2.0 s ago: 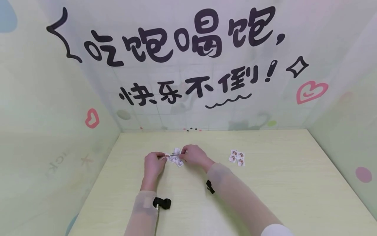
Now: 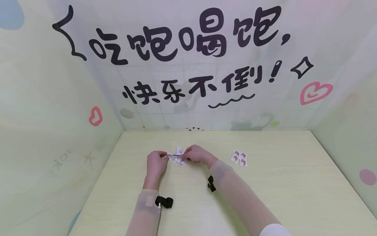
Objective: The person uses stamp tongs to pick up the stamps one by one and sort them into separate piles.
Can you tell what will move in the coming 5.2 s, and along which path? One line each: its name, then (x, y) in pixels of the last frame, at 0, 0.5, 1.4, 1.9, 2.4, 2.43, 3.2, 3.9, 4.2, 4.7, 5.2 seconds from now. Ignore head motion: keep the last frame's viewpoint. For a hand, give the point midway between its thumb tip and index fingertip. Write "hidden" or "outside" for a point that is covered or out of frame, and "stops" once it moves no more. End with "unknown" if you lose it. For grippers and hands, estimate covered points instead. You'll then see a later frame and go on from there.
metal stamp tongs: (177, 155) (177, 157) (184, 155) (212, 171) (217, 174) (217, 174) (216, 174) (216, 177) (216, 174) (215, 177) (216, 178)
white stamp with red picture: (170, 156) (169, 156) (174, 154) (201, 173) (208, 178) (208, 178) (207, 177) (207, 179) (209, 172) (210, 176) (208, 177)
left hand: (162, 155) (162, 155) (161, 145) (184, 156) (199, 176) (199, 176) (197, 174) (198, 173) (199, 170) (200, 175) (200, 176)
right hand: (176, 157) (176, 158) (182, 157) (210, 169) (215, 172) (215, 172) (215, 172) (214, 176) (214, 175) (213, 178) (214, 179)

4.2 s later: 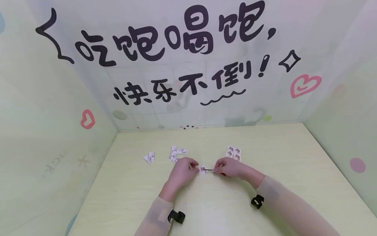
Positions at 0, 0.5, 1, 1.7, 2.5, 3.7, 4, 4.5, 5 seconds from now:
metal stamp tongs: (210, 170) (209, 174) (210, 174) (210, 175) (215, 174) (226, 170) (227, 170) (237, 166) (240, 164)
white stamp with red picture: (203, 169) (204, 173) (202, 174) (202, 174) (206, 171) (217, 167) (218, 167) (228, 161) (232, 159)
left hand: (193, 168) (195, 173) (195, 174) (194, 174) (185, 165) (167, 158) stops
right hand: (208, 172) (207, 175) (208, 176) (208, 176) (212, 175) (224, 171) (224, 171) (233, 167) (237, 165)

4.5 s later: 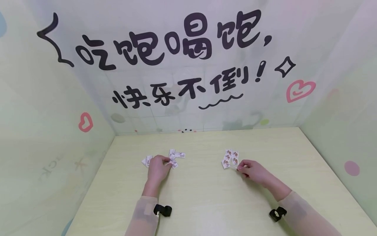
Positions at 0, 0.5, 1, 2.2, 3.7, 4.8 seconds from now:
metal stamp tongs: (234, 168) (238, 167) (238, 168) (237, 165) (182, 160) (181, 159)
right hand: (231, 169) (234, 168) (235, 170) (233, 167) (180, 163) (178, 161)

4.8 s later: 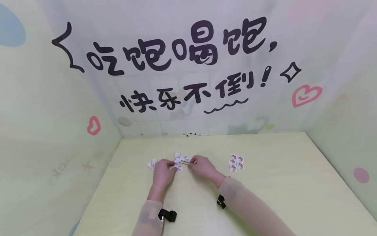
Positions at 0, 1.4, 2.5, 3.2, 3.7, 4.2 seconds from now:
left hand: (170, 165) (170, 166) (170, 166) (170, 166) (170, 166) (176, 158)
right hand: (183, 165) (181, 167) (181, 168) (180, 168) (180, 168) (189, 170)

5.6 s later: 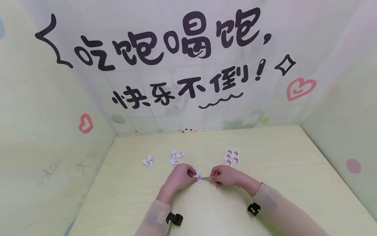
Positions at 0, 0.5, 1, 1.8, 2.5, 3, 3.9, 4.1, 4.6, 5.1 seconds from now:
metal stamp tongs: (207, 178) (207, 177) (207, 179) (207, 173) (209, 169) (208, 162) (201, 160) stops
white stamp with purple picture: (198, 176) (198, 176) (198, 176) (198, 171) (199, 166) (200, 159) (195, 156) stops
left hand: (191, 177) (191, 177) (187, 174) (169, 162) stops
right hand: (205, 179) (205, 179) (206, 179) (206, 173) (207, 170) (205, 164) (198, 162) stops

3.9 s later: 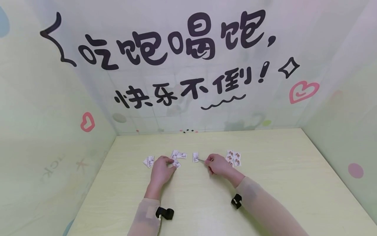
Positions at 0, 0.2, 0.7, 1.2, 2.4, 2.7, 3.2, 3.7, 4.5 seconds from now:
metal stamp tongs: (203, 161) (202, 162) (201, 161) (203, 162) (189, 167) (186, 168) (184, 169) (185, 170) (183, 166)
right hand: (199, 163) (199, 164) (197, 165) (199, 166) (185, 170) (182, 171) (181, 172) (182, 173) (180, 170)

